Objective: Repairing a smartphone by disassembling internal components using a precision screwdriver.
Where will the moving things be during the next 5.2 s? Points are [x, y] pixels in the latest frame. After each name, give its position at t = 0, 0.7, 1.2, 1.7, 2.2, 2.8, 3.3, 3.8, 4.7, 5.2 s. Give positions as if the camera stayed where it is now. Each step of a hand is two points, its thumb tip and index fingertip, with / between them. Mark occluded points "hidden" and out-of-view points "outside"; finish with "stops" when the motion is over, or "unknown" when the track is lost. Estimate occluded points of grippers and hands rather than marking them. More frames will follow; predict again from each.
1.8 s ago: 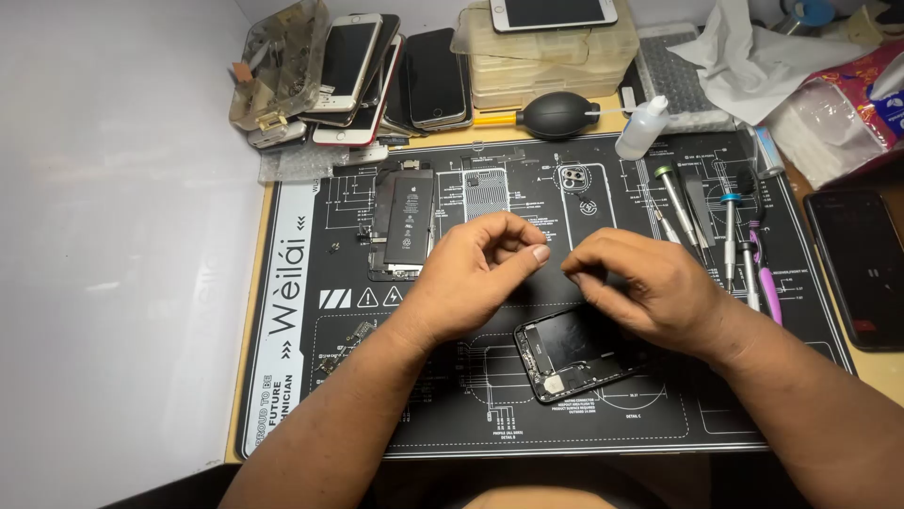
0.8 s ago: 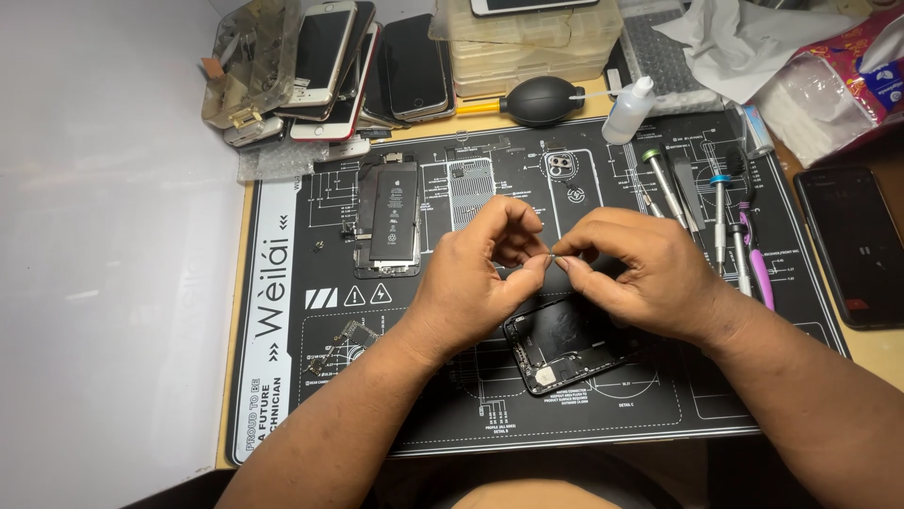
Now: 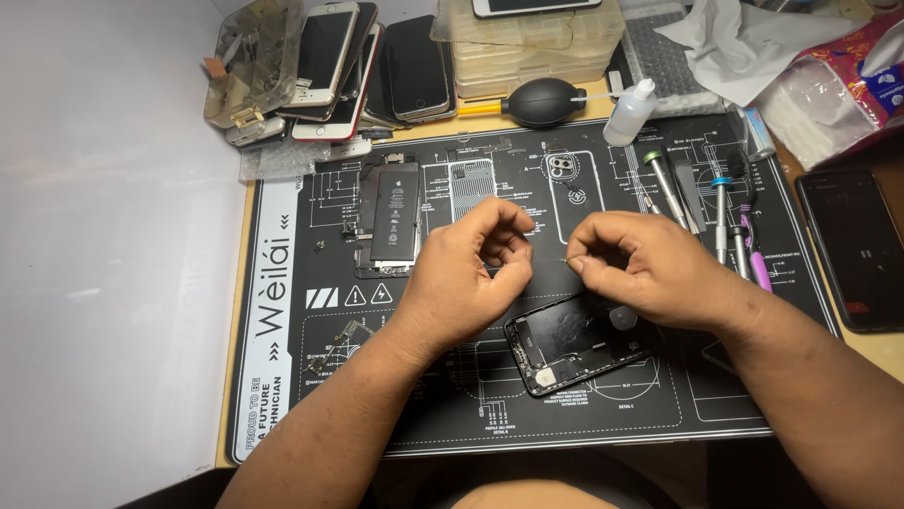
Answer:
open black phone housing: [576, 341] [571, 347] [585, 338] [582, 333] [580, 343] [585, 346] [604, 329] [575, 311] [555, 313] [555, 312]
silver screwdriver with red cap: [653, 206] [653, 206] [653, 206] [653, 206] [653, 206] [653, 206] [653, 206] [661, 234] [558, 188] [581, 186]
left hand: [523, 258]/[530, 236] [534, 307]/[529, 304] [528, 304]/[529, 307] [530, 305]/[527, 312] [534, 311]/[532, 308] [552, 301]/[539, 301] [553, 299]/[539, 302] [520, 284]/[507, 287] [515, 282]/[516, 282] [514, 283]/[516, 280]
right hand: [577, 267]/[577, 270] [563, 319]/[568, 306] [601, 292]/[615, 287] [592, 298]/[604, 294] [586, 313]/[574, 301] [575, 312]/[580, 301] [659, 224]/[658, 221] [648, 243]/[660, 221] [546, 209]/[537, 194] [565, 197]/[560, 195]

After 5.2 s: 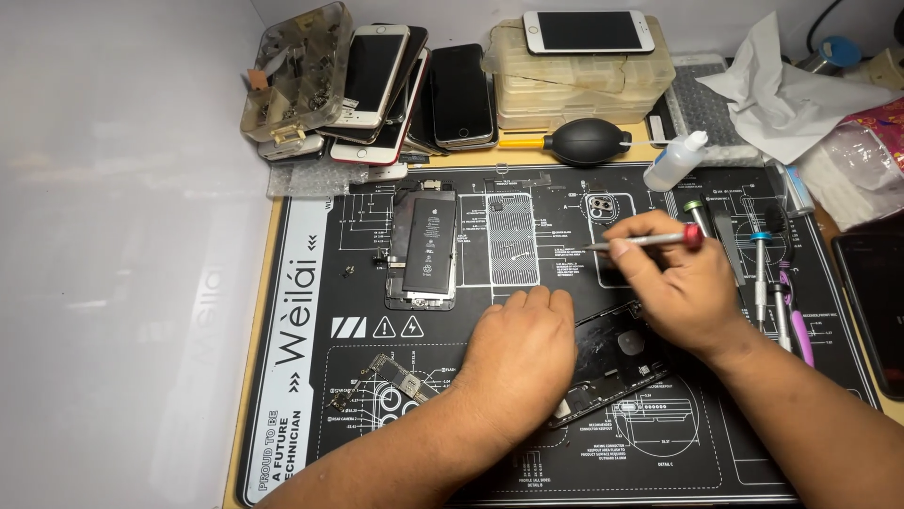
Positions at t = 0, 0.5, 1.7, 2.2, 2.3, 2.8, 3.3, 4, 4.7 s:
open black phone housing: [599, 361] [600, 361] [600, 362] [604, 360] [607, 359] [611, 359] [617, 360] stops
silver screwdriver with red cap: [650, 240] [646, 242] [658, 248] [688, 377] [681, 393] [644, 410] [655, 410] [677, 418] [666, 409]
right hand: [619, 245]/[611, 241] [622, 244]/[611, 242] [629, 251]/[613, 242] [670, 389]/[677, 371] [663, 402]/[676, 388] [628, 417]/[635, 405] [638, 415]/[645, 407] [655, 425]/[663, 416] [646, 416]/[651, 405]

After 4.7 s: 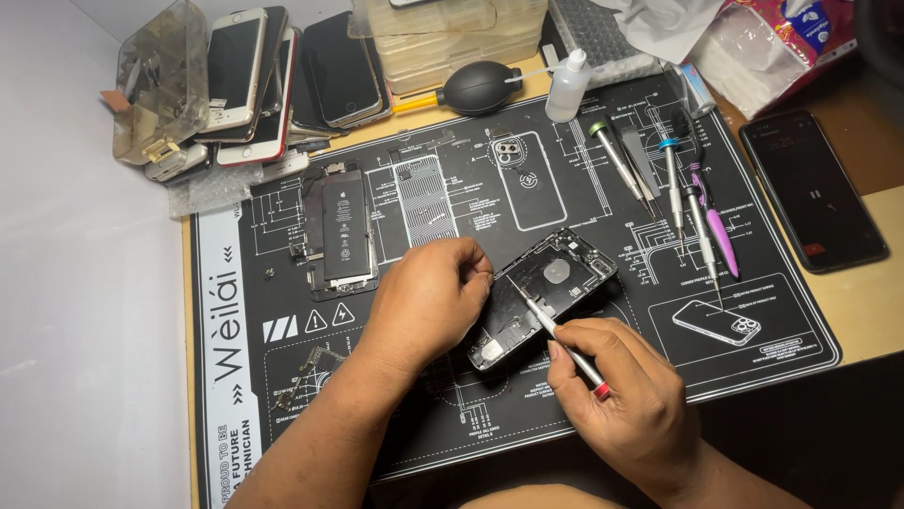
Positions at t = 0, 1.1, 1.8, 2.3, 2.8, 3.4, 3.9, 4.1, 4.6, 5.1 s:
open black phone housing: [538, 297] [538, 298] [538, 299] [538, 297] [531, 280] stops
silver screwdriver with red cap: [558, 336] [545, 331] [543, 330] [652, 296] [718, 265] [632, 279] [628, 280] stops
right hand: [555, 347]/[557, 335] [544, 335]/[543, 333] [541, 335]/[541, 329] [651, 309]/[660, 287] [713, 275]/[706, 263] [598, 300]/[592, 282] [590, 288]/[597, 286] [587, 290]/[592, 289] stops

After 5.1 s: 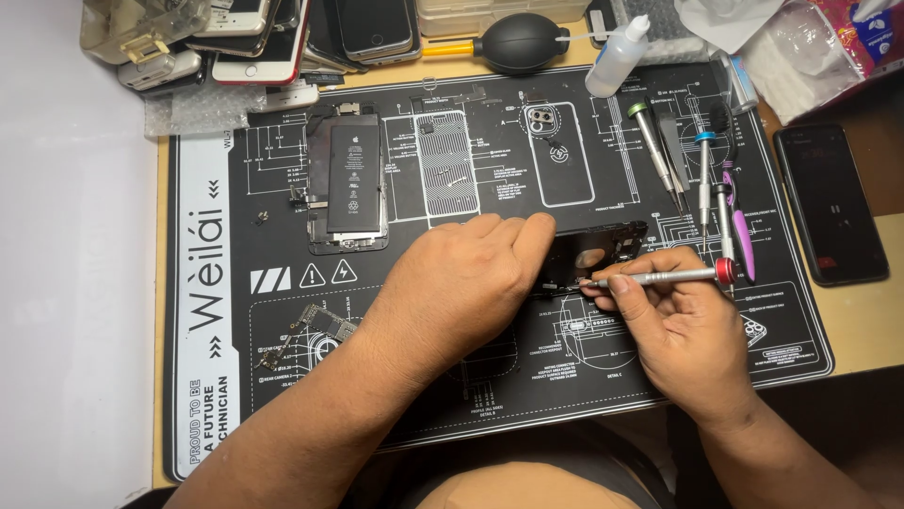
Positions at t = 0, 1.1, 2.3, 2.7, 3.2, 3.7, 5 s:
silver screwdriver with red cap: [660, 277] [644, 253] [587, 251] [583, 244] [577, 248] [577, 248] [570, 250]
right hand: [617, 281]/[617, 279] [604, 268]/[606, 273] [577, 280]/[595, 205] [592, 246]/[582, 185] [589, 232]/[580, 180] [589, 244]/[580, 186] [573, 234]/[565, 187]

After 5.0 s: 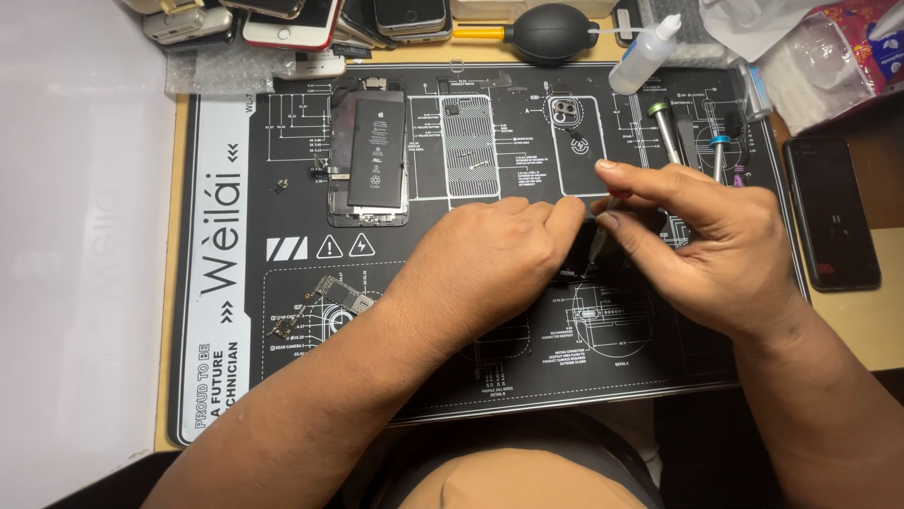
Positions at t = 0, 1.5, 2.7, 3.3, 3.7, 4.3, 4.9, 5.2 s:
open black phone housing: [582, 247] [556, 274] [557, 270] [554, 281] stops
silver screwdriver with red cap: [602, 232] [587, 118] [687, 200] [682, 249] [677, 251] [679, 254] [678, 255] [685, 259]
left hand: [547, 235]/[553, 232] [509, 248]/[494, 236] [500, 231]/[504, 244] [562, 247]/[583, 217] [573, 250]/[577, 228] [571, 247]/[576, 233] [573, 246]/[573, 234] [559, 231]/[562, 210]
right hand: [605, 217]/[603, 169] [545, 135]/[540, 122] [633, 214]/[628, 201] [643, 247]/[638, 231] [640, 251]/[639, 231] [642, 254]/[640, 234] [640, 254]/[638, 236] [644, 257]/[648, 237]

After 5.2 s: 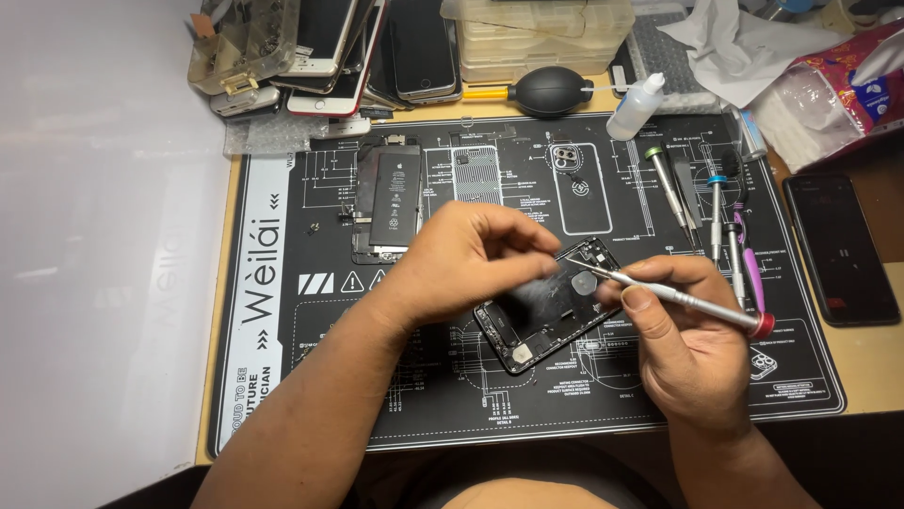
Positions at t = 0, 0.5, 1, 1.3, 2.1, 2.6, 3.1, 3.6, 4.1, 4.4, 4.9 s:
open black phone housing: [548, 307] [567, 300] [578, 300] stops
silver screwdriver with red cap: [672, 296] [631, 337] [598, 330] [577, 320] [572, 318] [573, 320] [570, 313] [574, 318] [574, 320] [574, 318] [589, 325]
left hand: [555, 270]/[559, 251] [521, 284]/[516, 280] [518, 280]/[520, 282] stops
right hand: [635, 294]/[639, 275] [633, 354]/[614, 306] [596, 349]/[603, 338] [582, 347]/[588, 344] [578, 346]/[583, 343] [573, 343]/[584, 330] [581, 330]/[588, 345] [572, 325]/[590, 344] [568, 325]/[583, 337] [570, 324]/[585, 339] [581, 334]/[580, 312]

